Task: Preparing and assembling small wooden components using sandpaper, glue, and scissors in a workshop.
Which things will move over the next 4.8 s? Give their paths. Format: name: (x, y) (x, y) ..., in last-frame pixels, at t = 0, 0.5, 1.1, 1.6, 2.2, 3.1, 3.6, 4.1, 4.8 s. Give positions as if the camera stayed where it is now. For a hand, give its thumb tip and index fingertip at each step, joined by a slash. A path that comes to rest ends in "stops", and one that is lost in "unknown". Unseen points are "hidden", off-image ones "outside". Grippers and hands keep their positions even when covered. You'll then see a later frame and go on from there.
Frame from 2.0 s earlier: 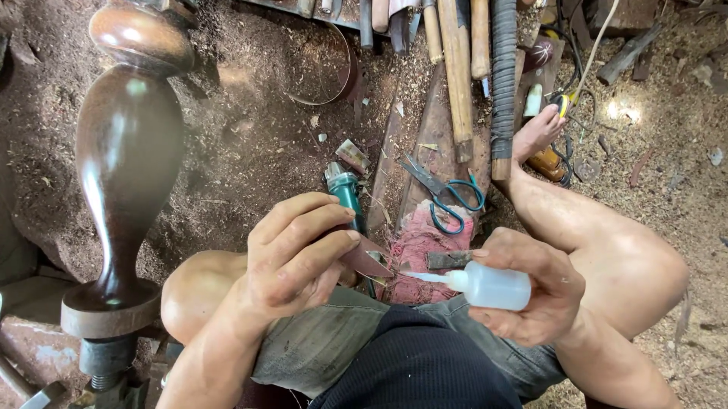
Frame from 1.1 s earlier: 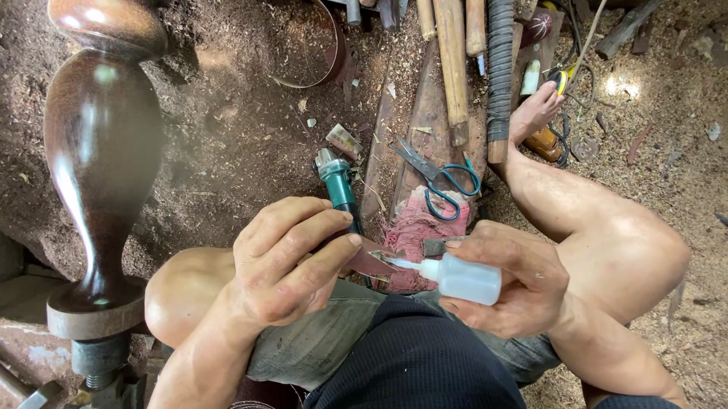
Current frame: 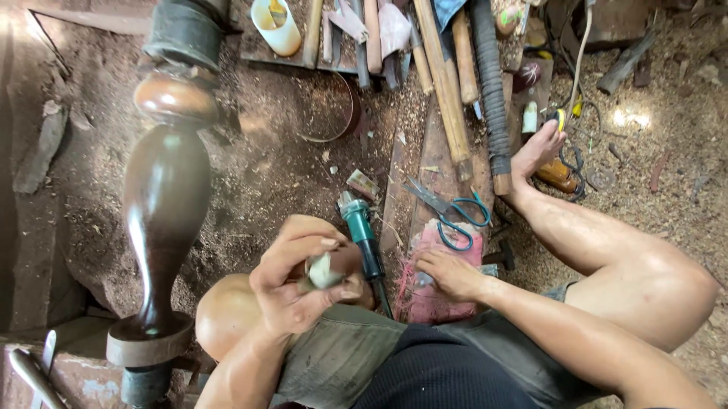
roll of reddish-brown sandpaper around a pale core: (334, 267) (385, 266) (413, 303) (415, 309) (414, 312) (420, 288) (414, 291) (423, 286) (425, 301)
left hand: (356, 292)/(335, 243) (393, 306)/(389, 255) (420, 314)/(410, 277) (399, 352)/(415, 280) (407, 323)/(418, 282) (407, 287)/(427, 266) (406, 296)/(419, 267) (413, 298)/(421, 271) (427, 319)/(420, 276)
right hand: (436, 281)/(418, 267) (424, 282)/(400, 219) (415, 323)/(397, 279) (415, 326)/(406, 285) (408, 327)/(411, 285) (409, 303)/(417, 260) (423, 334)/(406, 267) (418, 303)/(415, 261) (443, 312)/(412, 278)

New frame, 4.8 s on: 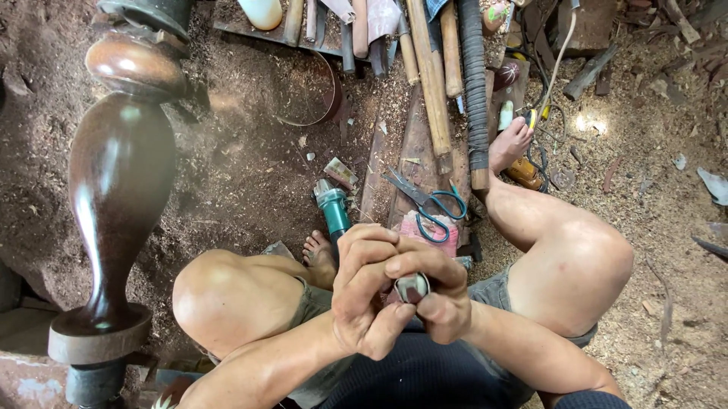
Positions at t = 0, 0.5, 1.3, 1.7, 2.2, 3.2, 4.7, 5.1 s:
roll of reddish-brown sandpaper around a pale core: (408, 289) (405, 285) (393, 285) (399, 283) (402, 295) (402, 305) (380, 294) (340, 307)
left hand: (411, 306)/(405, 263) (406, 308)/(394, 271) (413, 322)/(392, 268) (414, 308)/(404, 259) (423, 316)/(402, 268) (416, 330)/(408, 281) (378, 306)/(387, 282) (334, 322)/(361, 299)
right hand: (427, 299)/(395, 266) (431, 303)/(388, 261) (419, 295)/(422, 276) (426, 292)/(432, 282) (432, 306)/(442, 307) (409, 323)/(421, 299) (421, 289)/(414, 289) (427, 273)/(406, 253)

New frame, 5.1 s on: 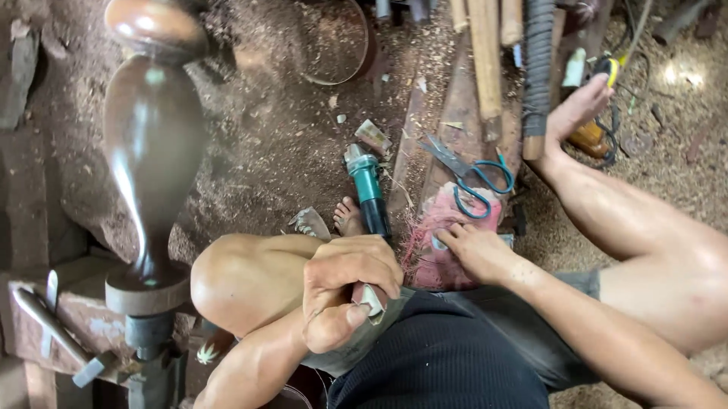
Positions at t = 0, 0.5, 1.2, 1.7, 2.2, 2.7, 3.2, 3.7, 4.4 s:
small translucent glue bottle: (439, 241) (458, 238) (516, 319) (516, 323) (518, 326) (521, 324) (506, 250) (439, 245) (405, 221)
roll of reddish-brown sandpaper around a pale core: (369, 300) (375, 298) (411, 302) (412, 301) (413, 301) (414, 302) (394, 265) (383, 246) (401, 276)
left hand: (362, 316)/(391, 292) (370, 317)/(395, 284) (411, 319)/(424, 279) (410, 318)/(424, 278) (411, 318)/(424, 279) (414, 318)/(425, 281) (397, 273)/(413, 256) (373, 247)/(404, 244) (395, 310)/(426, 266)
right hand: (461, 255)/(439, 233) (452, 255)/(449, 223) (499, 353)/(502, 287) (498, 347)/(506, 288) (494, 347)/(505, 289) (496, 349)/(506, 289) (508, 275)/(503, 231) (445, 257)/(428, 236) (451, 241)/(442, 214)

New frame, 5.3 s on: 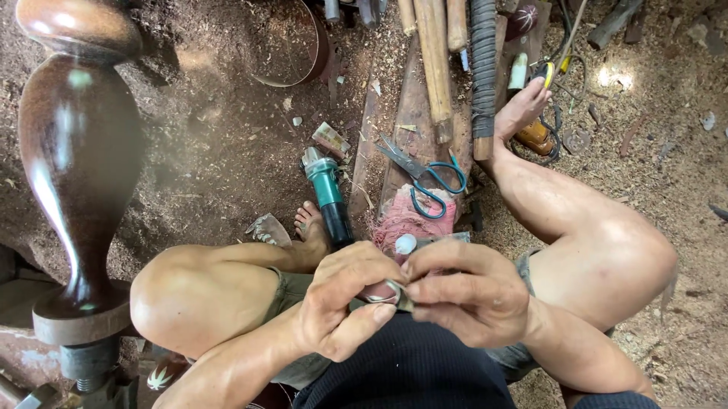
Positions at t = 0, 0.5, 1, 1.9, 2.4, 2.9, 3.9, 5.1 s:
roll of reddish-brown sandpaper around a pale core: (381, 292) (369, 319) (381, 300) (378, 281) (374, 274) (370, 280) (366, 278) (389, 278)
teal-handled scissors: (421, 175) (421, 175) (423, 177) (485, 274) (433, 259) (426, 266) (481, 182) (432, 214)
left hand: (389, 309)/(397, 279) (377, 327)/(387, 300) (387, 334)/(401, 277) (387, 297)/(401, 247) (378, 290)/(395, 257) (377, 293)/(400, 269) (374, 302)/(385, 257) (398, 310)/(405, 252)
right hand: (412, 312)/(414, 291) (461, 256)/(452, 242) (434, 216)/(431, 186) (480, 331)/(482, 229) (436, 316)/(435, 231) (436, 338)/(426, 241) (454, 207)/(483, 161) (392, 279)/(402, 222)

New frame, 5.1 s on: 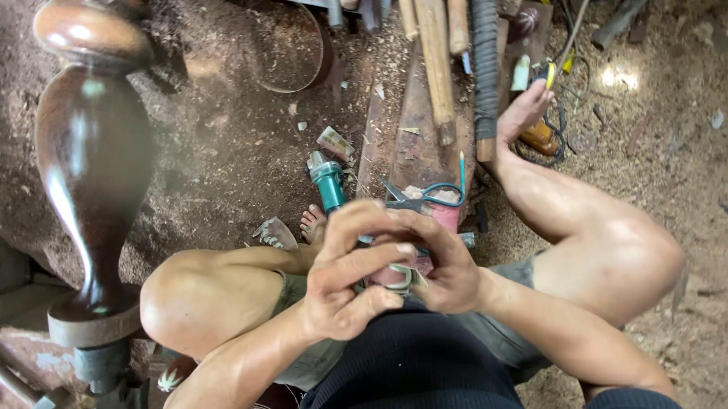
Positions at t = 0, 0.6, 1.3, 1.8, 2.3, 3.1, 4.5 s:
small translucent glue bottle: (365, 237) (361, 235) (340, 221) (290, 205) (321, 259) (334, 255) (352, 252)
roll of reddish-brown sandpaper around a pale core: (391, 274) (483, 174) (469, 177) (499, 158) (463, 155) (447, 158) (443, 159)
left hand: (400, 304)/(405, 247) (358, 244)/(346, 229) (346, 235)/(325, 226) (296, 220)/(280, 176) (352, 274)/(327, 213) (357, 260)/(338, 209) (368, 257)/(354, 213)
right hand: (395, 276)/(402, 219) (476, 166)/(490, 140) (470, 168)/(471, 149) (487, 148)/(505, 128) (467, 146)/(455, 129) (451, 146)/(437, 132) (442, 146)/(431, 133)

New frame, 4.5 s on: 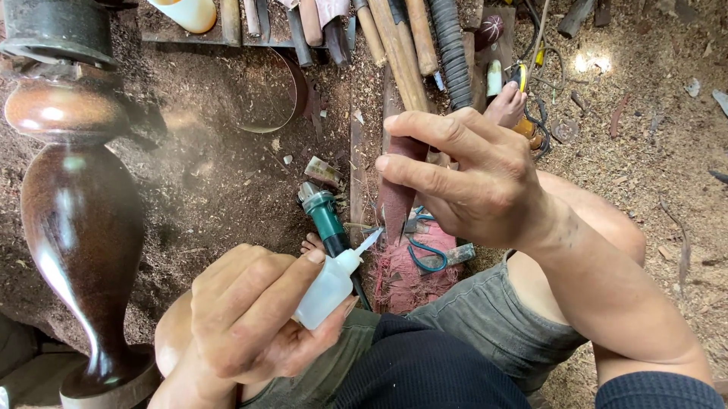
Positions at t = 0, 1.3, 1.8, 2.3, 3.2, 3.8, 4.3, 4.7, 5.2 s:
small translucent glue bottle: (325, 289) (390, 182) (391, 193) (398, 195) hidden hidden hidden hidden hidden
roll of reddish-brown sandpaper around a pale core: (402, 184) (489, 111) (480, 120) (472, 137) (445, 244) (452, 267) (457, 271) (446, 263) (439, 262)
left hand: (343, 291)/(318, 252) (393, 189)/(391, 168) (393, 203)/(392, 179) (393, 206)/(383, 158) (455, 285)/(430, 201) (440, 288)/(438, 238) (456, 305)/(462, 291) (439, 286)/(443, 235) (435, 285)/(433, 232)
right hand: (402, 170)/(383, 163) (523, 129)/(461, 73) (510, 138)/(472, 96) (505, 157)/(445, 112) (465, 255)/(425, 210) (466, 289)/(437, 225) (467, 284)/(440, 233) (463, 276)/(436, 231) (457, 273)/(430, 230)

